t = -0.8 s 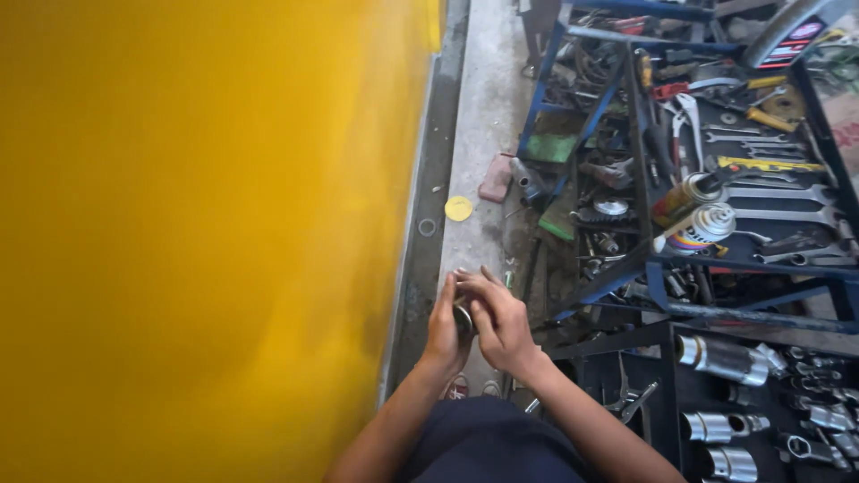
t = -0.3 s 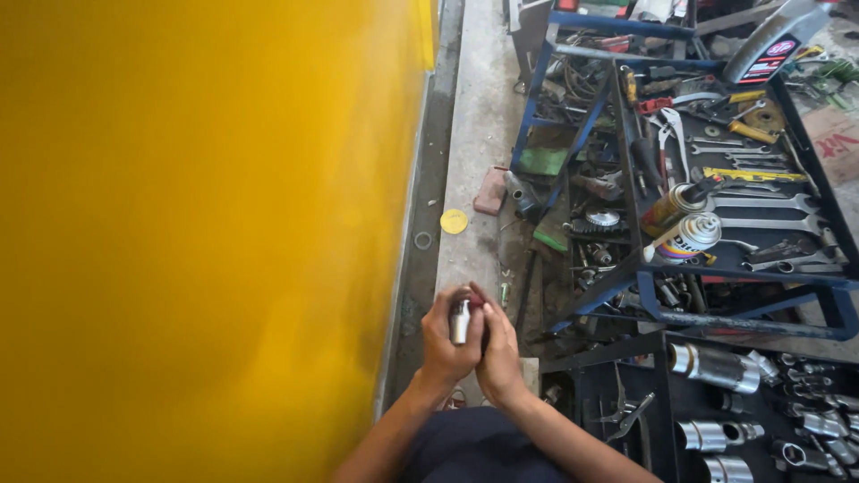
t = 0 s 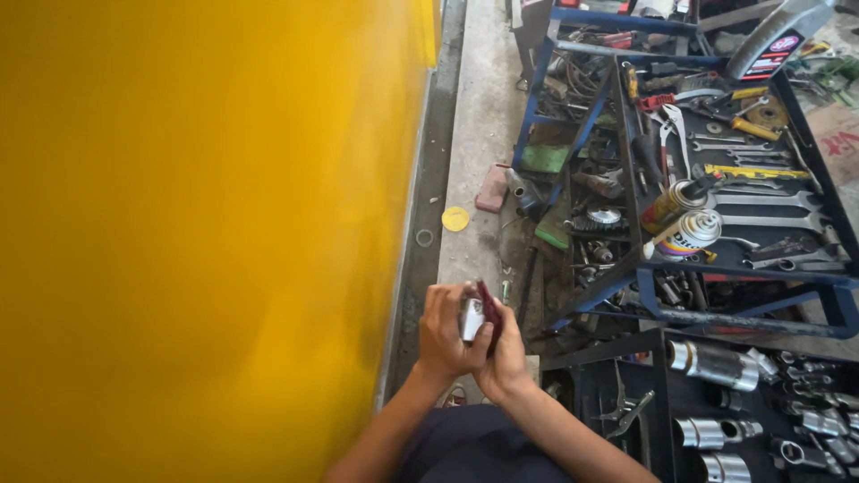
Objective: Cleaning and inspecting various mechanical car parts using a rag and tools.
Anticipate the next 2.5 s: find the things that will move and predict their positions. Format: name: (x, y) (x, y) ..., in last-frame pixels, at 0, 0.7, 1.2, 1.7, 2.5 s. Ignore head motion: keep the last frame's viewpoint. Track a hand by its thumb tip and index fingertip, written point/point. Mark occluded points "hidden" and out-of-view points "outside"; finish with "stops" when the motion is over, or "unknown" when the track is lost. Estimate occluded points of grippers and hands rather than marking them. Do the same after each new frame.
shiny metal cylindrical part: (471, 319) (486, 325) (483, 337) (483, 340) (466, 324)
dark red rag: (490, 311) (504, 292) (498, 302) (490, 297) (487, 301)
left hand: (494, 318)/(473, 286) (518, 354)/(486, 294) (518, 365)/(494, 306) (505, 339)/(491, 305) (488, 334)/(458, 294)

